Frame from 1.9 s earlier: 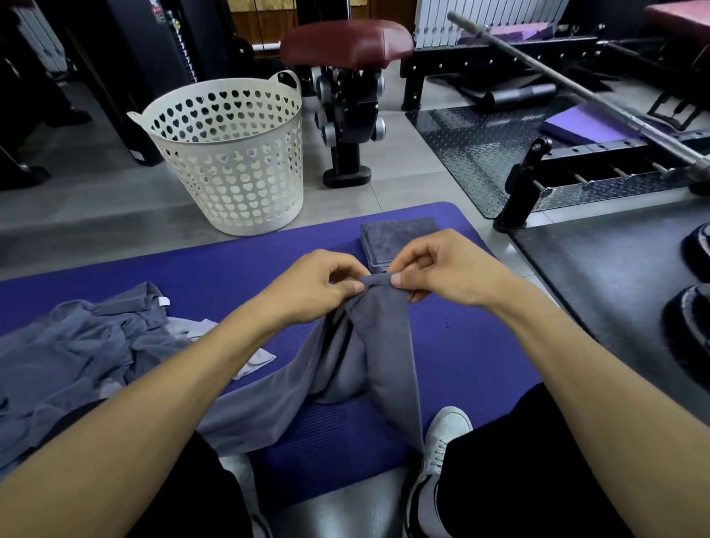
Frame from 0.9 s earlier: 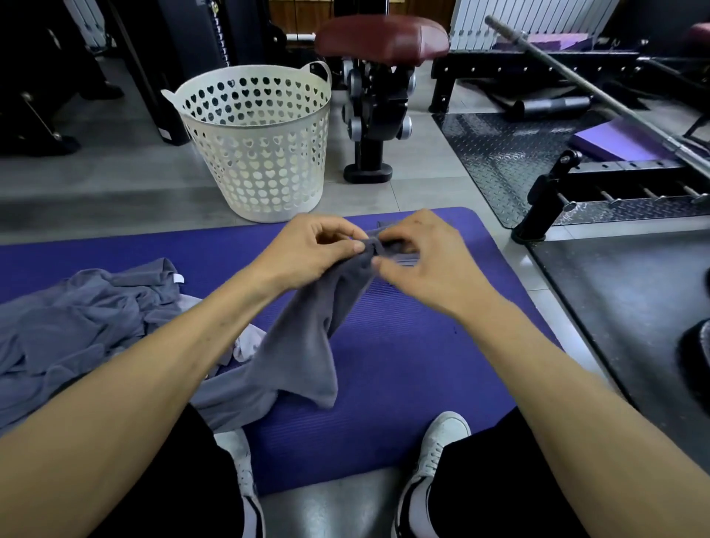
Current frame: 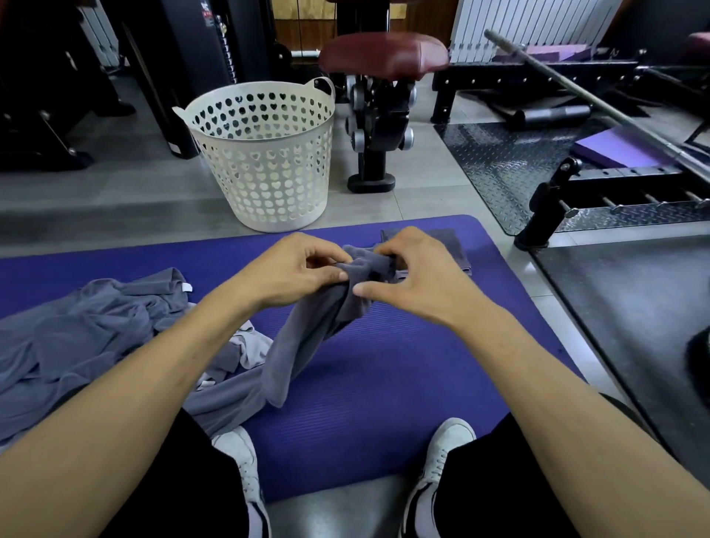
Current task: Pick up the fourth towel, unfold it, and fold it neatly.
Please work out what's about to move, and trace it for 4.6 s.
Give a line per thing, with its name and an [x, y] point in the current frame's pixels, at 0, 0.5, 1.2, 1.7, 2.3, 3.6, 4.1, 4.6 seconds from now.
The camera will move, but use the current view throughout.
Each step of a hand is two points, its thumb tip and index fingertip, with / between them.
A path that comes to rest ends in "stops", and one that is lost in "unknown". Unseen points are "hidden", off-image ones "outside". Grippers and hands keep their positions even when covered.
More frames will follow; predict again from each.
dark gray towel: [302, 333] [315, 329] [315, 325] [320, 337] [294, 231] [343, 56] outside [297, 52]
left hand: [350, 274]/[361, 272] [315, 304]/[302, 306] [279, 270]/[285, 268] [292, 259]/[295, 259] outside outside outside outside
right hand: [354, 286]/[374, 275] [397, 241]/[404, 252] [431, 271]/[410, 264] [413, 249]/[420, 260] outside outside outside outside

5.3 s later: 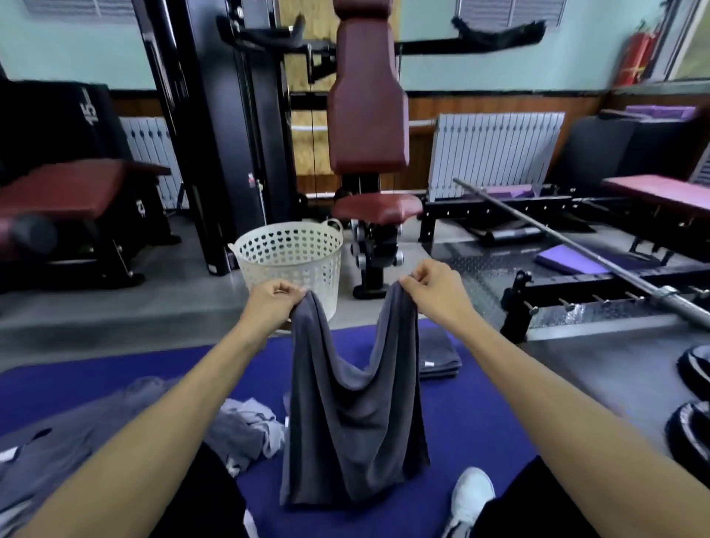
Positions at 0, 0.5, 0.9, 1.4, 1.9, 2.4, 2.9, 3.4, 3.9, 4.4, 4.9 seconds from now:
dark gray towel: [355, 416] [347, 433] [347, 438] [345, 444] [343, 444] [352, 434] [364, 438] [365, 443] [365, 442] [364, 423] [373, 367]
left hand: [303, 289]/[301, 297] [307, 389]/[304, 394] [295, 389]/[295, 388] [289, 392]/[287, 393] [289, 391]/[287, 390] [332, 384]/[330, 384] [346, 384]/[346, 386] [346, 388]/[345, 391] [348, 388]/[348, 388] [329, 362]/[331, 364] [315, 333]/[319, 336]
right hand: [404, 275]/[414, 287] [368, 384]/[376, 387] [347, 375]/[351, 378] [348, 388]/[350, 390] [336, 388]/[338, 390] [367, 384]/[369, 386] [391, 375]/[394, 376] [388, 376]/[391, 374] [386, 379]/[389, 377] [390, 357]/[392, 357] [421, 332]/[425, 336]

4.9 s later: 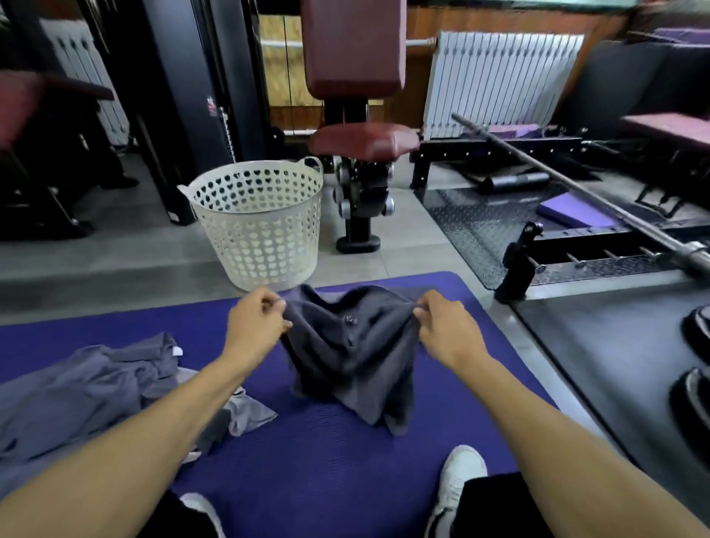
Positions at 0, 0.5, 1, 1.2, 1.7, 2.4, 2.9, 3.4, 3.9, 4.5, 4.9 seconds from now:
dark gray towel: [355, 349] [358, 413] [344, 280] [338, 295] [341, 452] [335, 471] [346, 465] [338, 452] [334, 450] [341, 456] [347, 463]
left hand: [279, 306]/[284, 311] [283, 314]/[292, 321] [260, 245]/[264, 246] [258, 306]/[261, 309] [264, 452]/[263, 459] [280, 395]/[285, 395] [272, 383]/[275, 380] [274, 382]/[274, 377] [322, 392]/[328, 391] [372, 391]/[370, 391] [372, 394]/[371, 389]
right hand: [419, 305]/[423, 309] [425, 313]/[424, 321] [418, 246]/[414, 249] [415, 309]/[412, 313] [420, 452]/[423, 461] [353, 411]/[353, 416] [309, 383]/[308, 384] [310, 386]/[309, 383] [360, 388]/[354, 384] [414, 389]/[420, 388] [418, 383]/[429, 385]

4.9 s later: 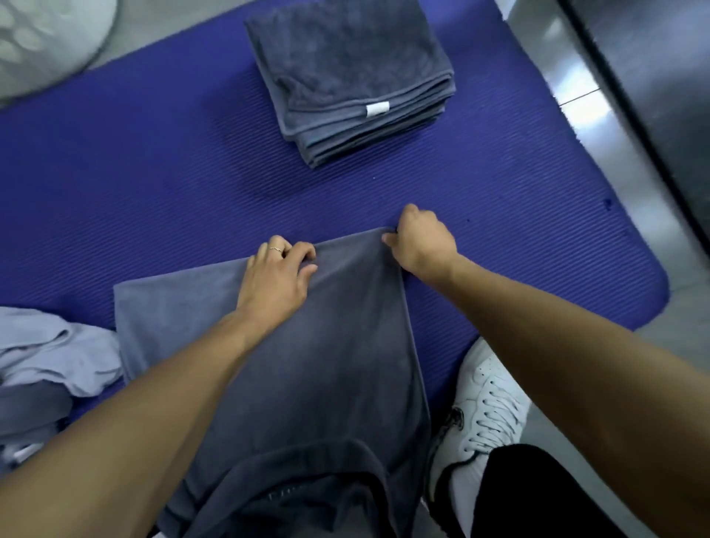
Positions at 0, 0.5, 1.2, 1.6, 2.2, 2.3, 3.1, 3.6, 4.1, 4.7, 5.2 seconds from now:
dark gray towel: [294, 377] [253, 431] [268, 428] [268, 432] [264, 490] [266, 494] [260, 476] [254, 454] [241, 444] [242, 435] [244, 444]
left hand: [311, 266]/[308, 255] [304, 397]/[312, 394] [384, 508]/[391, 495] [350, 501]/[352, 519] outside outside outside outside outside outside outside
right hand: [389, 229]/[408, 225] [412, 413]/[402, 436] outside outside outside outside outside outside outside outside outside

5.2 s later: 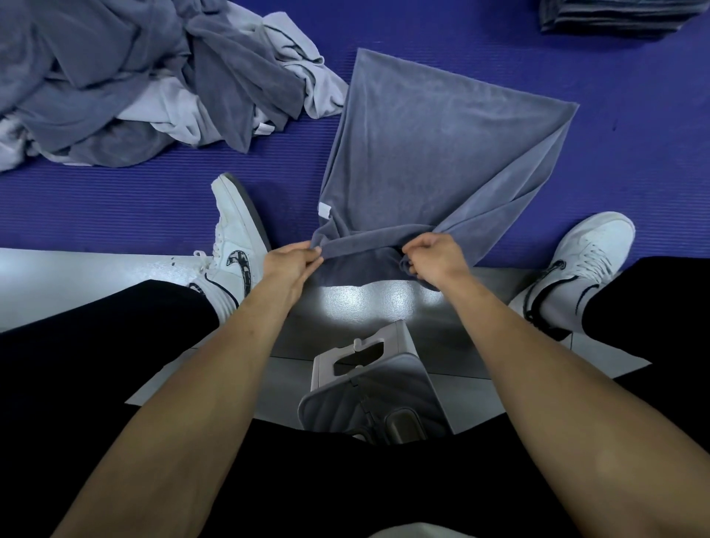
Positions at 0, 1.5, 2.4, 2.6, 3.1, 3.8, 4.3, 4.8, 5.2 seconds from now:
dark gray towel: [435, 172] [437, 169] [473, 161] [540, 58] [471, 219] outside [468, 157] [488, 138] [489, 139]
left hand: [321, 253]/[319, 245] [346, 232]/[329, 224] [380, 128]/[383, 130] [372, 14]/[376, 24] outside outside [385, 163]/[391, 167] [530, 169]/[528, 174] [541, 101]/[548, 101]
right hand: [414, 255]/[401, 254] [453, 243]/[437, 242] [597, 158]/[590, 179] outside outside outside [549, 195]/[548, 188] [559, 184]/[562, 184] [548, 192]/[559, 203]

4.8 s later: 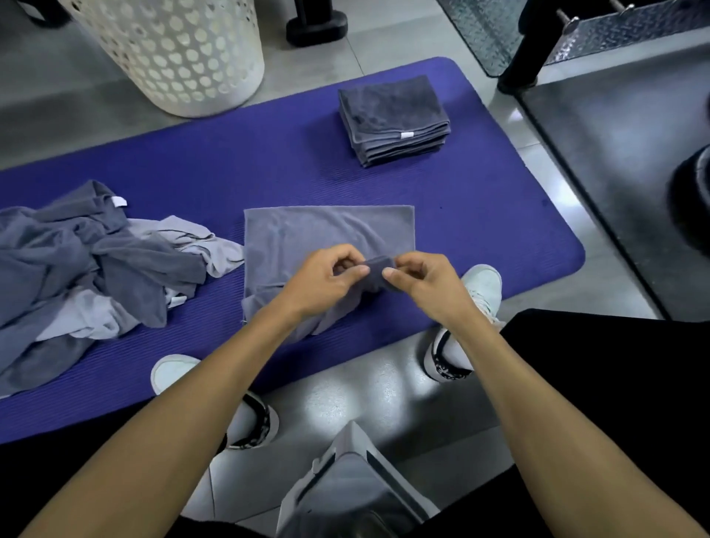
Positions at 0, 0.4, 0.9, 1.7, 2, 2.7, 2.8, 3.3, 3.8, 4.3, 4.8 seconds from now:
dark gray towel: [324, 261] [341, 253] [356, 253] [354, 254] [351, 249] [359, 190] [350, 178] [329, 210] [317, 219] [324, 287] [293, 119]
left hand: [363, 268]/[363, 273] [363, 218]/[364, 218] [396, 205]/[393, 207] [402, 206]/[402, 202] [390, 196]/[392, 195] [308, 123]/[298, 125] [267, 110]/[252, 112] [235, 121]/[211, 116] [236, 168]/[235, 159] [228, 199]/[239, 197] [214, 138]/[219, 139]
right hand: [385, 272]/[385, 272] [402, 270]/[411, 275] [418, 273]/[416, 276] [417, 279]/[422, 284] [418, 280]/[420, 286] [457, 130]/[462, 146] [442, 87]/[452, 100] [430, 82]/[439, 86] [403, 160]/[425, 170] [399, 159]/[413, 164] [389, 99]/[398, 109]

